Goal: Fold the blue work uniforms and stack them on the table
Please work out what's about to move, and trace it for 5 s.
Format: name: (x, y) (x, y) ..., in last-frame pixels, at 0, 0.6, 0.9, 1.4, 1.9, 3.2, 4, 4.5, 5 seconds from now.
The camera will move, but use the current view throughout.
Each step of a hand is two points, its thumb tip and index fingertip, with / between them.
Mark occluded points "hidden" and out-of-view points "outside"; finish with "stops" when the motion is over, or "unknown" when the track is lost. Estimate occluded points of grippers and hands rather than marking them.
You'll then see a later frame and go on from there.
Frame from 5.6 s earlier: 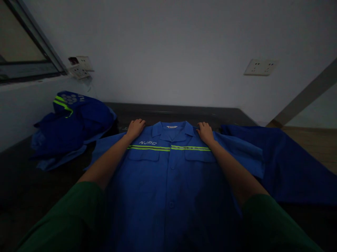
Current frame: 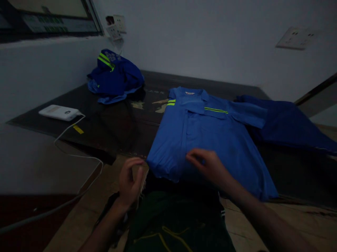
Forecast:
blue short-sleeved work shirt with neon stripes: (195, 134) (200, 137) (200, 138) (200, 139) (200, 139) (200, 138) (198, 137) (196, 141) (194, 141)
left hand: (143, 166)/(144, 162) (187, 121)/(188, 125) (182, 117)/(185, 122) (184, 114)/(186, 120) (184, 124)/(186, 130) (187, 131)/(184, 134) (156, 180)/(154, 171) (160, 179)/(160, 172) (151, 178)/(153, 177)
right hand: (187, 156)/(184, 159) (168, 186)/(174, 178) (172, 188)/(174, 187) (178, 188)/(179, 196) (172, 187)/(174, 185) (176, 183)/(174, 190) (179, 191)/(179, 196) (179, 112)/(183, 103) (184, 113)/(180, 105)

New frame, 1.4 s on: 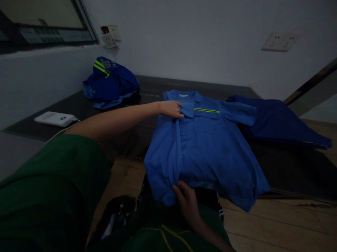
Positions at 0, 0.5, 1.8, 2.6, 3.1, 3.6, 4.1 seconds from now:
left hand: (177, 114)/(179, 121) (178, 124)/(180, 130) (181, 131)/(178, 133) (151, 180)/(150, 171) (155, 179)/(156, 172) (147, 178)/(150, 178) (171, 183)/(165, 178)
right hand: (173, 185)/(174, 194) (166, 186)/(169, 183) (170, 181)/(169, 188) (174, 189)/(174, 194) (173, 113)/(176, 104) (178, 114)/(173, 106) (176, 116)/(174, 108)

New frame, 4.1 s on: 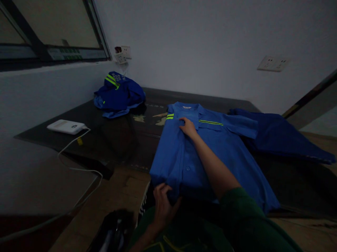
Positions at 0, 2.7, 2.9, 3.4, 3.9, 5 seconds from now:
blue short-sleeved work shirt with neon stripes: (195, 150) (194, 147) (194, 147) (193, 138) (194, 139) (194, 141)
left hand: (177, 195)/(172, 189) (162, 140)/(163, 145) (166, 100)/(169, 100) (168, 106)/(170, 107) (174, 103)/(173, 106) (179, 107)/(180, 106)
right hand: (181, 127)/(179, 119) (181, 130)/(179, 128) (197, 121)/(195, 121) (201, 123)/(202, 122) (202, 124)/(199, 119) (203, 128)/(200, 126)

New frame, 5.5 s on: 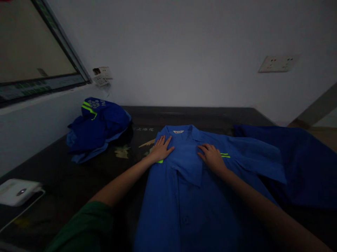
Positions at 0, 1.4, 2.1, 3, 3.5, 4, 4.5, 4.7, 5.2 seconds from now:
blue short-sleeved work shirt with neon stripes: (193, 188) (194, 195) (193, 196) (191, 192) stops
left hand: (173, 147)/(170, 137) (173, 171)/(174, 166) (177, 171)/(177, 165) (177, 149)/(173, 139) (172, 144)/(169, 136) (172, 142)/(169, 135) (174, 143)/(172, 137) unknown
right hand: (199, 153)/(198, 147) (178, 168)/(175, 169) (182, 183)/(179, 180) (176, 171)/(179, 171) (173, 184)/(168, 172) (174, 181)/(171, 168) (176, 182)/(172, 169) (177, 183)/(173, 169) outside

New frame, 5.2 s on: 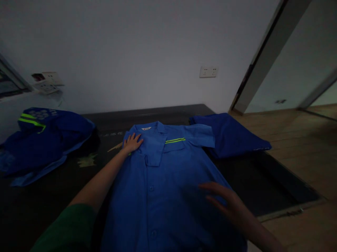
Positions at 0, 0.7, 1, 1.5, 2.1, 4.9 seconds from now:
blue short-sleeved work shirt with neon stripes: (163, 181) (168, 185) (172, 188) (163, 186) (154, 187) (149, 176)
left hand: (142, 139)/(139, 134) (210, 138)/(213, 135) (205, 126)/(204, 124) (144, 128)/(140, 122) (136, 141)/(139, 134) (165, 191)/(170, 182)
right hand: (206, 197)/(199, 189) (248, 245)/(243, 234) outside/(262, 241) outside outside (164, 125)/(163, 127)

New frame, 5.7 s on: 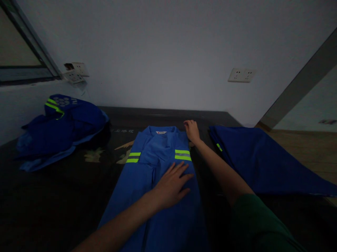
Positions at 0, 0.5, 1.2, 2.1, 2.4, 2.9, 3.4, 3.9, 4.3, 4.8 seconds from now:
blue short-sleeved work shirt with neon stripes: (155, 189) (156, 192) (155, 192) (154, 208) (153, 214) (152, 225) (152, 238) (153, 229) outside (155, 206)
left hand: (192, 195)/(197, 178) (163, 149)/(166, 149) (142, 148)/(140, 143) (147, 167)/(156, 164) (146, 169)/(155, 163) outside outside outside outside (146, 172)/(155, 166)
right hand: (186, 127)/(183, 125) (178, 143)/(180, 138) (179, 142)/(180, 137) (161, 210)/(151, 215) (161, 240)/(147, 240) outside outside outside outside (165, 171)/(160, 172)

